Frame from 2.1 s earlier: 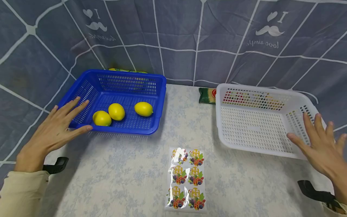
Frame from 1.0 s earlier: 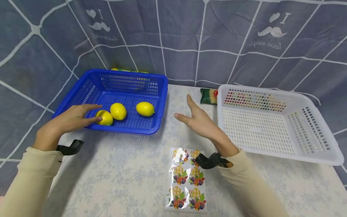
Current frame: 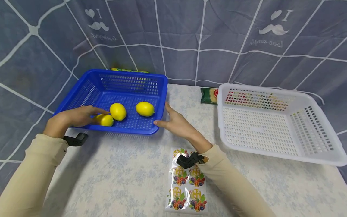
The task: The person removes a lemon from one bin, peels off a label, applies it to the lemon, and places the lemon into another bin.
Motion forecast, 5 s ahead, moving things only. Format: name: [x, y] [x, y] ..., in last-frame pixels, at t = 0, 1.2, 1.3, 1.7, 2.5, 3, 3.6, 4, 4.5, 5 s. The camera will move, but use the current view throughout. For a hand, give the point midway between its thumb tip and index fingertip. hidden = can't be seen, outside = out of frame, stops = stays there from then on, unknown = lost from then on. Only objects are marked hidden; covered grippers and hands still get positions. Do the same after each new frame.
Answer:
yellow lemon: [105, 120] [96, 101] [97, 101] [107, 97] [151, 112] [171, 118] [187, 122] [189, 123] [190, 126] [190, 126]
left hand: [103, 118] [95, 101] [95, 98] [104, 96] [149, 111] [168, 115] [179, 119] [180, 119] [182, 122] [182, 123]

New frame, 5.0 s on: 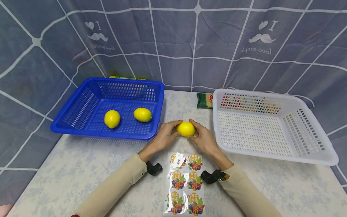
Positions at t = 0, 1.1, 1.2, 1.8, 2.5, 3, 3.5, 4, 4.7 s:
sheet of fruit stickers: [185, 183] [185, 183] [185, 183] [185, 166] [191, 156] [187, 163] [181, 192] stops
fruit-print sticker: [178, 161] [178, 161] [178, 160] [176, 151] [181, 142] [181, 138] stops
fruit-print sticker: [195, 162] [195, 162] [194, 161] [197, 153] [204, 145] [199, 154] [189, 170] stops
left hand: [179, 127] [184, 131] [182, 131] [179, 133] stops
right hand: [187, 128] [190, 161] [190, 160] [193, 149] [199, 139] [193, 148] [183, 165] [188, 145] [186, 126]

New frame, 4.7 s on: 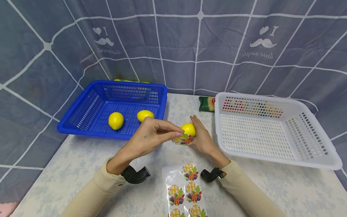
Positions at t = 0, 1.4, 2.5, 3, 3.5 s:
yellow lemon: [188, 131] [181, 147] [184, 145] [187, 143] [188, 143]
fruit-print sticker: [183, 139] [181, 146] [185, 145] [189, 143] [189, 142]
left hand: [179, 135] [182, 139] [183, 140] [185, 141] [187, 142]
right hand: [188, 128] [178, 146] [180, 145] [184, 142] [184, 142]

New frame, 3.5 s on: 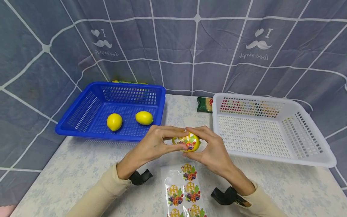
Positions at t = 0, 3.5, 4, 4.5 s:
yellow lemon: [187, 142] [232, 145] [231, 145] [228, 143]
fruit-print sticker: [188, 142] [234, 145] [235, 142] [227, 139]
left hand: [185, 142] [228, 146] [228, 145] [214, 137]
right hand: [183, 142] [319, 144] unknown

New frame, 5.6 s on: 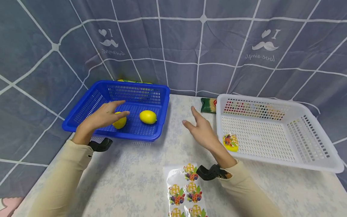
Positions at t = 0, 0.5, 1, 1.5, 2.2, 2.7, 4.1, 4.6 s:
yellow lemon: [119, 121] [119, 120] [123, 118] [127, 111] [126, 111] [127, 102] [182, 111] [193, 114]
left hand: [126, 107] [114, 119] [120, 117] [125, 111] [124, 109] [125, 101] [176, 109] [187, 110]
right hand: [186, 112] [162, 117] unknown

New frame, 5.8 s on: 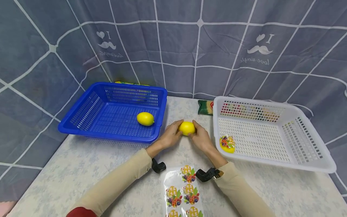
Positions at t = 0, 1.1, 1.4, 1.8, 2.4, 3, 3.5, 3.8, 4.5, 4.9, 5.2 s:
sheet of fruit stickers: [182, 195] [182, 195] [182, 195] [182, 194] [180, 183] [180, 166] [181, 156] [182, 155] [180, 158] [177, 167] [175, 183]
fruit-print sticker: [188, 174] [188, 174] [188, 175] [188, 175] [185, 161] [189, 152] [192, 139] [192, 140] [190, 139] [188, 131] [187, 132]
left hand: [181, 125] [182, 127] [183, 128] [184, 126] [190, 138] [185, 142] [188, 126] [190, 130] [188, 129] [184, 124] [184, 125]
right hand: [189, 126] [188, 155] [185, 167] [187, 170] [187, 150] [196, 144] [193, 150] [193, 148] [191, 146] [185, 153] [182, 164]

